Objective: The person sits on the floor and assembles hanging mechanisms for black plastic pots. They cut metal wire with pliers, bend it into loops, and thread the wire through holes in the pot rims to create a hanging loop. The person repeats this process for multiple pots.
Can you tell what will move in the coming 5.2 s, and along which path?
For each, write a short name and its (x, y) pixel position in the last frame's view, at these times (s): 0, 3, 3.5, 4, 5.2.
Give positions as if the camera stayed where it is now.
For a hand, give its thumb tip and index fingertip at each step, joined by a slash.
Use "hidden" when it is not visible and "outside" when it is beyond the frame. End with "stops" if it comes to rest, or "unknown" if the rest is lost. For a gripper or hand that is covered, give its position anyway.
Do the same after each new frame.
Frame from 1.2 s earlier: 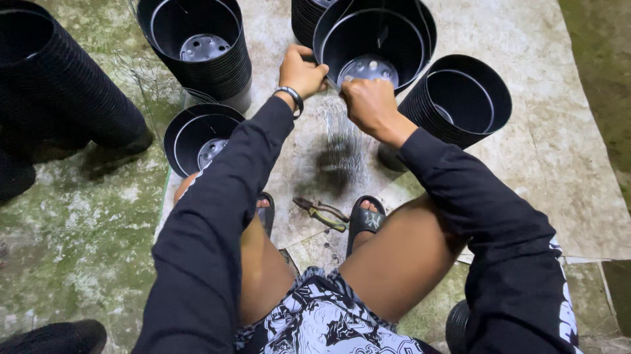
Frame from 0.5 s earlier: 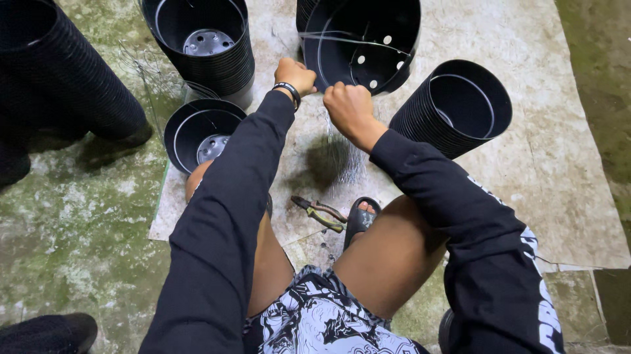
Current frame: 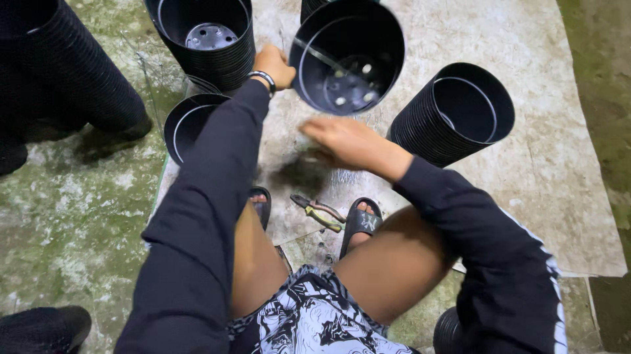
black plastic pot with wire hanger: (348, 57) (257, 82) (220, 101) (204, 124) (208, 131)
right hand: (314, 156)/(304, 131) (285, 149)/(290, 144) (263, 168)/(257, 163) (249, 183)/(240, 180) (210, 203)/(224, 195)

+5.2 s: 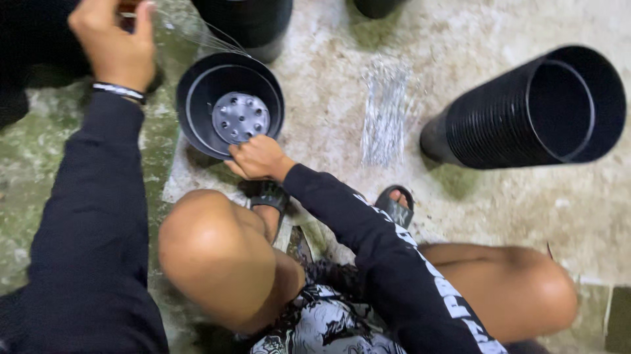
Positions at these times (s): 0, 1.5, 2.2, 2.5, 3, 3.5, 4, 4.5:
thin looped wire hanger: hidden (381, 121) (338, 133) (372, 95) (389, 52) (372, 28) (348, 11) (341, 17)
left hand: (142, 12)/(134, 11) (343, 109)/(345, 100) (336, 77)/(332, 75) (365, 86)/(365, 87) (379, 41)/(367, 29) (383, 46)/(381, 56) outside outside
right hand: (227, 164)/(243, 156) (376, 114)/(379, 114) (337, 134)/(339, 132) (383, 88)/(386, 53) (400, 83)/(410, 92) (381, 88)/(393, 89) (370, 83)/(383, 85) (377, 96)/(391, 99)

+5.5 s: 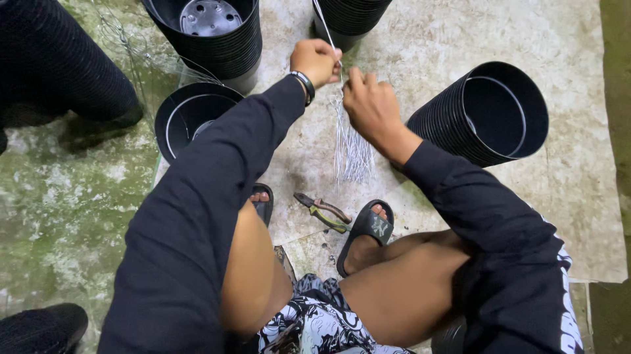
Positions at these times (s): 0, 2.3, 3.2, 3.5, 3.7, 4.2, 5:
thin looped wire hanger: (334, 49) (301, 41) (332, 13) (342, 3) (359, 78) (371, 103) (359, 107)
right hand: (353, 95)/(357, 92) (354, 128)/(365, 131) (359, 152)/(362, 111) (369, 118)/(375, 93) (384, 94)/(391, 70) (374, 105)/(378, 105) (361, 111)/(363, 114)

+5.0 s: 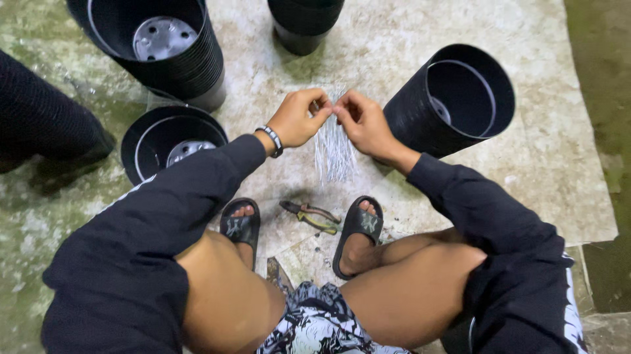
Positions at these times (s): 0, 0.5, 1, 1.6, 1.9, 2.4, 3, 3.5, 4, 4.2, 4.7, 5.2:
thin looped wire hanger: (332, 106) (319, 113) (308, 149) (288, 169) (290, 170) (292, 170) (291, 170) (292, 170) (289, 169) (291, 164) (354, 113) (332, 100)
pliers with yellow-green handles: (309, 214) (309, 214) (303, 213) (303, 190) (301, 190) (301, 188) (302, 188) (302, 187) (302, 189) (301, 199) (303, 207) (307, 209)
left hand: (329, 111)/(325, 110) (321, 113)/(318, 114) (312, 145)/(310, 145) (292, 165)/(290, 166) (293, 167)/(292, 168) (295, 168)/(294, 169) (293, 167)/(292, 168) (294, 168)/(293, 169) (288, 166)/(288, 167) (297, 164)/(295, 165) (363, 113)/(356, 117) (331, 97)/(325, 97)
right hand: (335, 109)/(337, 112) (323, 218)/(328, 201) (310, 224)/(312, 201) (300, 198)/(289, 188) (303, 198)/(294, 190) (302, 196)/(290, 184) (300, 195)/(291, 185) (288, 196)/(297, 195) (292, 193)/(311, 188) (300, 207)/(311, 194) (300, 219)/(310, 190) (335, 102)/(321, 98)

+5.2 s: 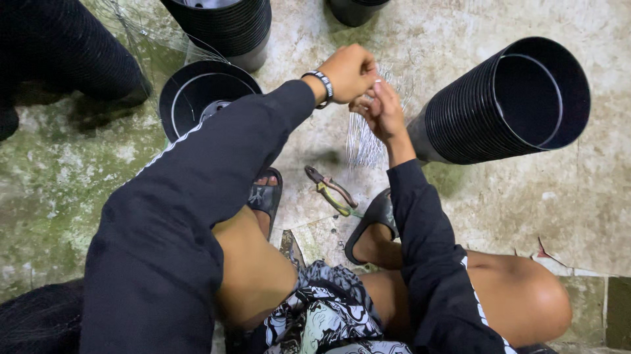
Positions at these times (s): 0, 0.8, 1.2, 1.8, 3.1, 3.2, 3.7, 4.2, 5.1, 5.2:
thin looped wire hanger: (375, 81) (341, 88) (341, 88) (267, 91) (264, 91) (262, 90) (336, 84) (336, 82) (307, 75) (319, 71)
left hand: (374, 77)/(367, 76) (334, 87)/(330, 89) (334, 86)/(331, 87) (335, 92)/(330, 91) (334, 94)/(330, 93) (334, 93)/(330, 92) (338, 84)/(333, 85) (321, 84)/(318, 84) (304, 79)/(305, 78) (311, 81)/(312, 82)
right hand: (377, 83)/(363, 77) (353, 89)/(354, 92) (352, 91)/(354, 90) (340, 96)/(341, 88) (339, 97)/(344, 96) (340, 96)/(345, 97) (342, 85)/(346, 90) (367, 85)/(371, 87) (353, 118)/(365, 92) (341, 108)/(343, 90)

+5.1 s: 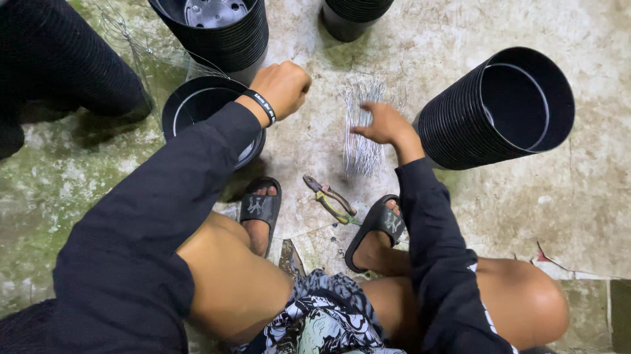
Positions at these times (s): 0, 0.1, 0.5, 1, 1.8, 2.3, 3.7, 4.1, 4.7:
thin looped wire hanger: (304, 88) (315, 85) (347, 87) (366, 121) (371, 123) (379, 115) (377, 115) (376, 113) (373, 109)
left hand: (301, 92)/(302, 91) (308, 94)/(309, 95) (349, 86)/(348, 69) (366, 103)/(364, 99) (368, 110)/(367, 103) (379, 108)/(376, 110) (378, 100)/(377, 101) (378, 111)/(370, 112) (366, 104)/(362, 97)
right hand: (350, 129)/(360, 103) (338, 119)/(339, 102) (348, 100)/(347, 104) (370, 117)/(368, 114) (370, 122)/(372, 127) (378, 119)/(380, 122) (382, 124)/(379, 124) (378, 126)/(376, 121) (386, 121)/(386, 123)

